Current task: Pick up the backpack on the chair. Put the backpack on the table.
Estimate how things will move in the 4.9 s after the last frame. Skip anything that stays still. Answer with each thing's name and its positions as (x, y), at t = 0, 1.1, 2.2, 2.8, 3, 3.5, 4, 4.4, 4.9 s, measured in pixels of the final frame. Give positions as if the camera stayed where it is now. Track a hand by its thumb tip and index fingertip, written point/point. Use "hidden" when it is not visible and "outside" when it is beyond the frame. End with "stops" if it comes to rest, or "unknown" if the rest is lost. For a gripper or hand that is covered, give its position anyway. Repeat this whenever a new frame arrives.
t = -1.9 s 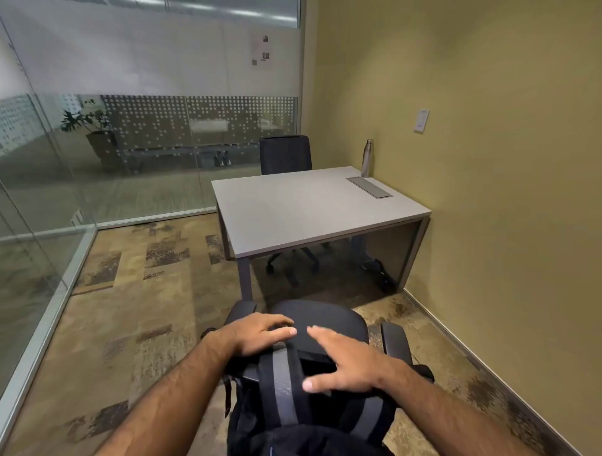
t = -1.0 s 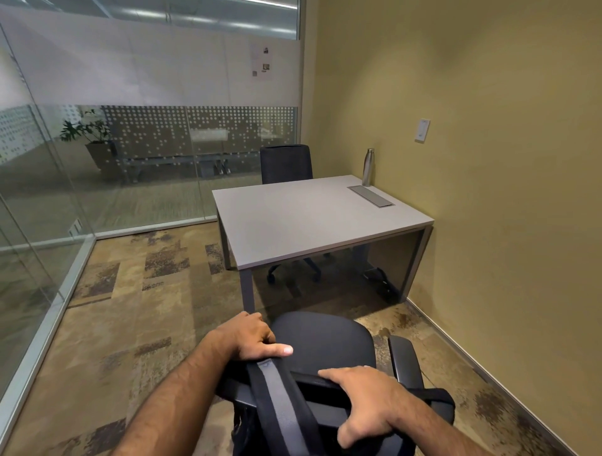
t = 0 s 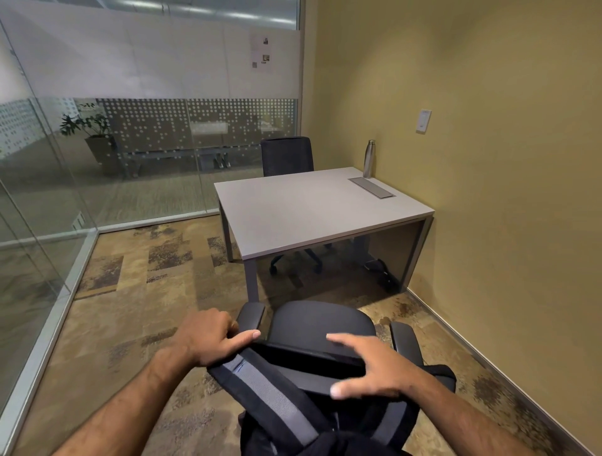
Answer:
black backpack with gray stripes: (315, 435) outside outside outside outside outside outside outside outside
left hand: (259, 333)/(214, 343) (379, 437)/(331, 394) outside/(516, 445) outside outside outside outside outside outside
right hand: (331, 379)/(335, 330) (433, 374)/(443, 383) (528, 339)/(600, 371) outside outside outside outside outside outside

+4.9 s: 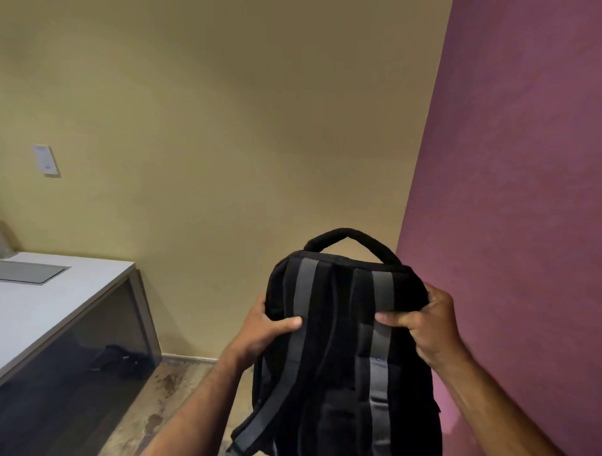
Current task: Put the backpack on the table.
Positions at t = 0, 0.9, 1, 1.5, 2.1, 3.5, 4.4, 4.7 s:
black backpack with gray stripes: (343, 362) (249, 266) (225, 252) (142, 223) (75, 206) (39, 226) (45, 230) (45, 230)
left hand: (305, 326)/(289, 295) (214, 245)/(194, 238) (194, 236)/(173, 229) (104, 205)/(78, 203) (33, 187)/(12, 181) (17, 201)/(2, 191) (42, 195)/(17, 189) (68, 214)/(36, 209)
right hand: (376, 323)/(383, 287) (257, 223)/(258, 205) (236, 213)/(235, 196) (148, 184)/(147, 169) (80, 174)/(77, 160) (43, 199)/(50, 192) (57, 194)/(66, 176) (81, 211)/(85, 194)

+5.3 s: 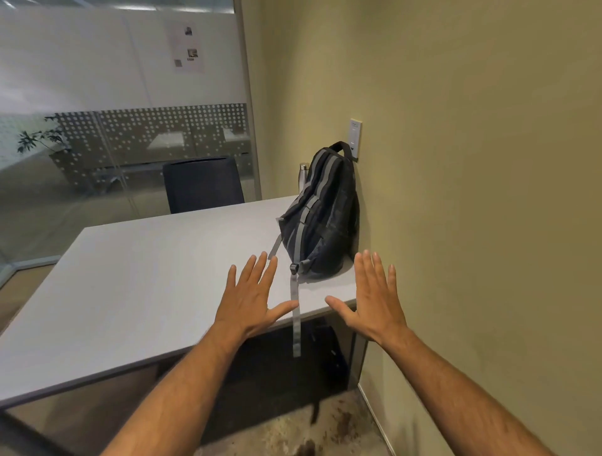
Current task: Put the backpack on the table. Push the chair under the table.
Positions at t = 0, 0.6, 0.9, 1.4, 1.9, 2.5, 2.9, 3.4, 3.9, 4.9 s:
left hand: (293, 304)/(274, 259) outside/(205, 380) outside outside unknown
right hand: (327, 299)/(356, 257) (299, 454)/(343, 364) outside/(266, 445) outside unknown

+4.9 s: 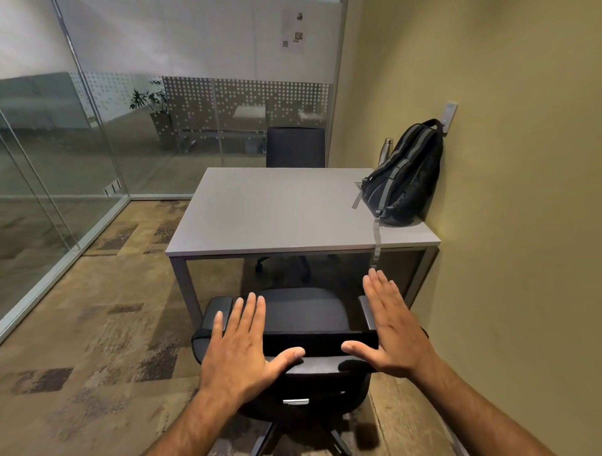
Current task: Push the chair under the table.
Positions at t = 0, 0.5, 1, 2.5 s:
black office chair with armrests: (301, 357) (310, 310) (301, 268) (311, 226)
left hand: (298, 348)/(257, 293) (305, 289)/(267, 253) (303, 246)/(272, 222) (302, 206)/(276, 190)
right hand: (339, 340)/(364, 276) (338, 286)/(358, 239) (329, 245)/(347, 211) (322, 201)/(334, 180)

